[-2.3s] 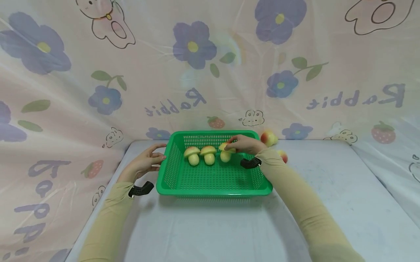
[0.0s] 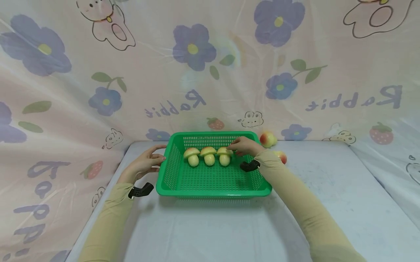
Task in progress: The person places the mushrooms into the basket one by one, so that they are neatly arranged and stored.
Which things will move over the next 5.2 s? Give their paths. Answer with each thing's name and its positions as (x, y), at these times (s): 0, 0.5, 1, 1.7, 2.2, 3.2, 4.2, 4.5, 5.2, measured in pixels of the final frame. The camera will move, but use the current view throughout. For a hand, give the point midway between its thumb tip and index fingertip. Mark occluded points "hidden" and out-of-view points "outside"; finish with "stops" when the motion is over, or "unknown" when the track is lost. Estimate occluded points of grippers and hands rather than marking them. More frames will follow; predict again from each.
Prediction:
right hand: (230, 148) (234, 142) (247, 135) (276, 143) (283, 159) (277, 174) (278, 179) stops

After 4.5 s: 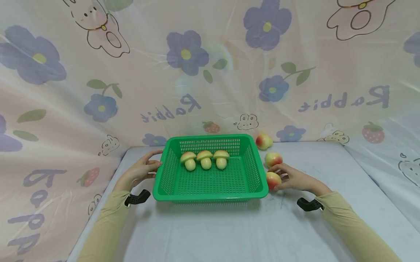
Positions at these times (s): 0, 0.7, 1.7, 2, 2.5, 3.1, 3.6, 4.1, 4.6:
yellow toy mushroom with reddish cap: (273, 181) (274, 182) (277, 182) (278, 182) (279, 185) (282, 180) (283, 177) (284, 174) (286, 172)
right hand: (274, 181) (274, 181) (278, 180) (277, 179) (279, 183) (282, 178) (284, 173) (288, 168) (289, 166)

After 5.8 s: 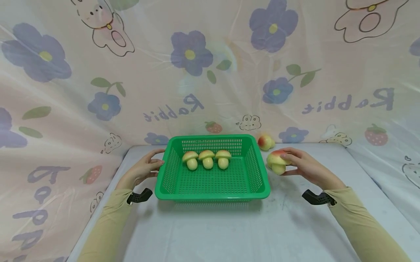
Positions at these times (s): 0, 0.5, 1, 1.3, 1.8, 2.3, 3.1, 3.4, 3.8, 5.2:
yellow toy mushroom with reddish cap: (278, 162) (268, 159) (252, 156) (241, 154) (224, 155) (209, 158) (196, 168) (194, 170) (192, 174) (184, 181)
right hand: (281, 155) (271, 151) (254, 147) (241, 147) (223, 147) (208, 151) (195, 163) (192, 166) (188, 169) (189, 171)

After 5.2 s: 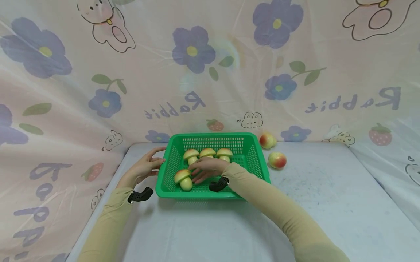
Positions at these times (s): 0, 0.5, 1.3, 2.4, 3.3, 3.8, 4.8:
right hand: (190, 170) (190, 170) (195, 164) (216, 142) (271, 138) (289, 140) (284, 152)

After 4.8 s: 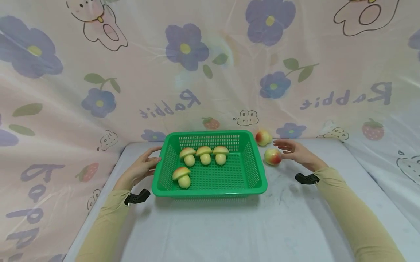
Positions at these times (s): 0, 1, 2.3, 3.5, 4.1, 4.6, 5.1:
yellow toy mushroom with reddish cap: (272, 157) (271, 158) (268, 157) (272, 158) (276, 159) (279, 160) (283, 156)
right hand: (279, 149) (275, 156) (271, 156) (274, 158) (279, 158) (283, 156) (288, 153)

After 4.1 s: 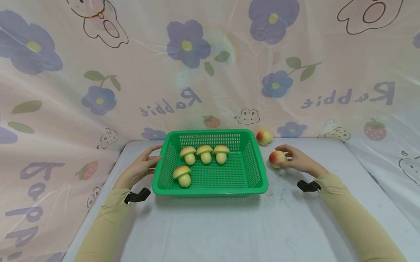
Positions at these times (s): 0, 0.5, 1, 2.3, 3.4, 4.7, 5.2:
yellow toy mushroom with reddish cap: (278, 159) (281, 159) (285, 156) (237, 151) (209, 159) (204, 174) (204, 174)
right hand: (280, 158) (284, 156) (289, 152) (237, 145) (210, 154) (204, 170) (204, 170)

